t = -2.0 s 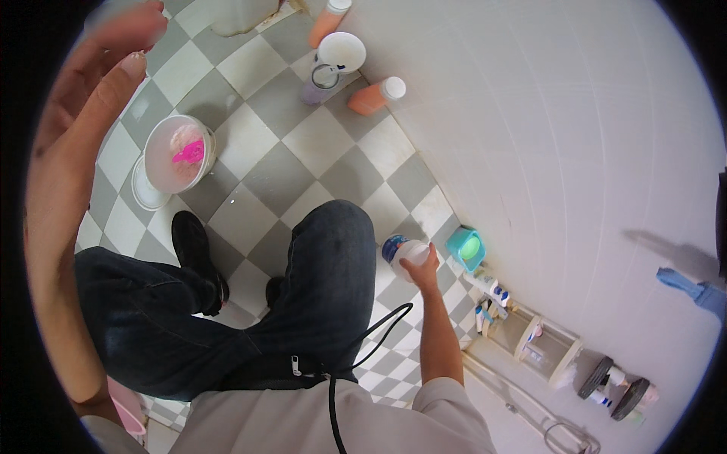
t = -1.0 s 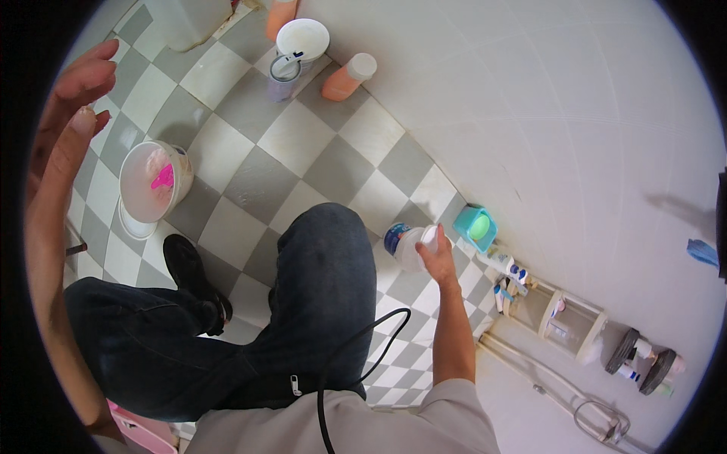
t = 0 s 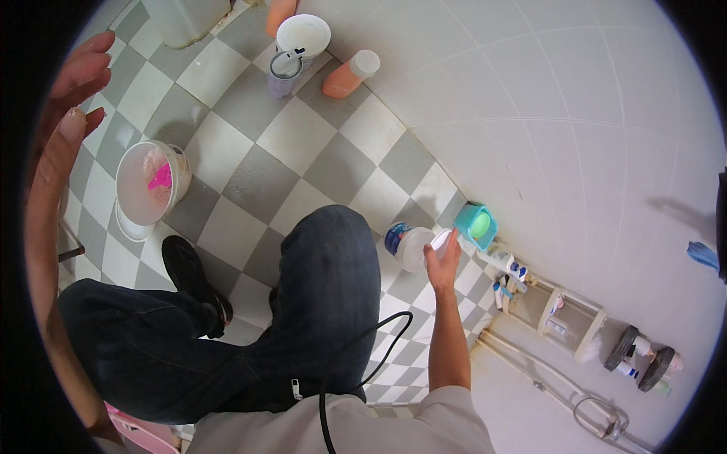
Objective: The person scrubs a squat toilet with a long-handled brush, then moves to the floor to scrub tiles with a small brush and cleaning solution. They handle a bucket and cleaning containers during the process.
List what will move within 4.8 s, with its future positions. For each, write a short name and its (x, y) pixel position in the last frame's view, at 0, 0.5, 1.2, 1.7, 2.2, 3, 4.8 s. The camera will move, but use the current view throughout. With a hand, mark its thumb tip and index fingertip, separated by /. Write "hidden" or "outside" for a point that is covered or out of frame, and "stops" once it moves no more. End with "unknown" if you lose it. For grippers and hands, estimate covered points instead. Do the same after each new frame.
white lidded tub with dark blue label: (413, 245) (410, 242) (407, 237) (414, 242) (401, 237) (420, 242) (456, 249)
white scrub brush with handle: hidden hidden hidden hidden (365, 262) (365, 262) (387, 166)
right hand: (422, 248)/(454, 229) (402, 257)/(434, 230) (403, 240)/(430, 226) (420, 228)/(439, 228) (408, 223)/(425, 223) (404, 254)/(445, 239) (388, 179)/(392, 174)

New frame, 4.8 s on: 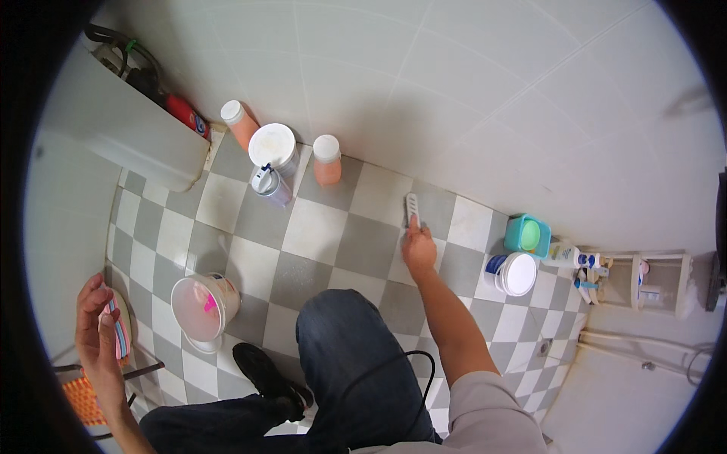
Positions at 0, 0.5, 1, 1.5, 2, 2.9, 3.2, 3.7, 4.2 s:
orange bottle with white cap: (327, 160) (327, 160) (327, 160) (327, 160) (327, 160) (327, 160) (316, 159) (476, 212) (512, 230)
white scrub brush with handle: (413, 217) (361, 220) (378, 195) (384, 186) (371, 194) (341, 267) stops
left hand: (103, 315)/(105, 297) (212, 297)/(182, 270) (216, 296)/(192, 272) (212, 306)/(194, 274) (211, 299)/(200, 277) (212, 300)/(201, 280) (213, 298)/(201, 278) (210, 300)/(199, 277) (206, 301)/(195, 279)
right hand: (422, 228)/(425, 220) (376, 233)/(376, 215) (385, 209)/(383, 191) (381, 208)/(381, 186) (375, 217)/(372, 197) (341, 216)/(352, 191) (326, 165)/(349, 151) (482, 207)/(494, 204) (512, 221)/(515, 226)

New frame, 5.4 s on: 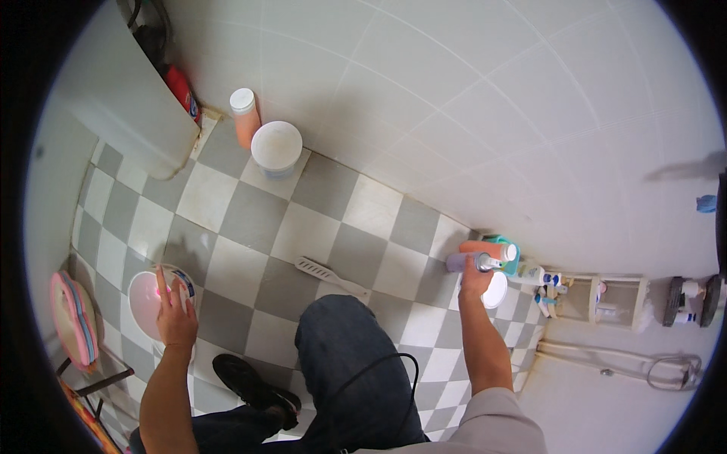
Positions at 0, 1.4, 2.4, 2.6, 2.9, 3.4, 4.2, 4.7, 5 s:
white lidded tub with blue and red label: (277, 149) (386, 236) (457, 281) stops
orange bottle with white cap: (245, 117) (245, 117) (245, 117) (245, 117) (245, 117) (245, 117) (239, 129) (150, 210) (156, 206)
white scrub brush with handle: (332, 278) (332, 278) (332, 278) (332, 278) (343, 273) (380, 218) (329, 195) (258, 151) (237, 142)
left hand: (185, 303)/(175, 278) (193, 305)/(181, 281) (193, 305)/(182, 283) (195, 304)/(185, 281) (192, 306)/(182, 282) (190, 305)/(172, 269) (237, 126)/(219, 107) (149, 211)/(130, 197) (159, 204)/(142, 194)
right hand: (468, 255)/(486, 261) (380, 248)/(425, 222) (456, 277)/(491, 282) (393, 297)/(406, 281) (366, 291)/(370, 274) (369, 232)/(379, 221) (335, 213)/(340, 198) (273, 163)/(274, 149) (255, 158)/(252, 144)

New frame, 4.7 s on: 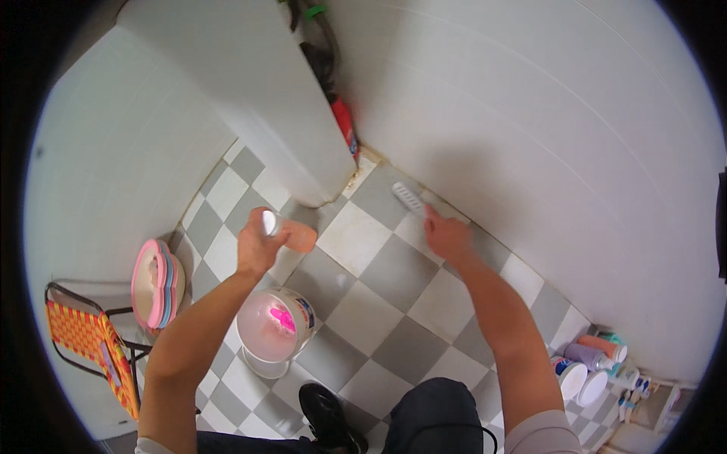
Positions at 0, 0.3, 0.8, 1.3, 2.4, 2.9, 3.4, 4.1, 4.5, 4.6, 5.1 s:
white scrub brush with handle: (417, 205) (394, 190) (388, 187) (447, 229) (399, 300) (402, 212) (394, 195) (362, 213) (358, 203) (367, 185) (391, 165)
white bucket with powder and pink scoop: (275, 325) (275, 325) (275, 325) (275, 325) (264, 281) (266, 272) (268, 271) (258, 275) (263, 273) stops
left hand: (287, 232)/(268, 212) (301, 230)/(283, 214) (304, 228)/(285, 212) (302, 230)/(275, 198) (300, 303)/(287, 274) (297, 299)/(288, 290) (298, 295)/(290, 286) (291, 300)/(283, 293) (292, 302)/(286, 298) stops
right hand: (428, 221)/(430, 205) (410, 210)/(407, 194) (401, 211)/(396, 196) (462, 246)/(459, 229) (420, 309)/(407, 288) (409, 233)/(408, 215) (400, 214)/(399, 197) (378, 218)/(374, 203) (363, 214)/(370, 201) (369, 200)/(378, 189) (394, 179)/(395, 164)

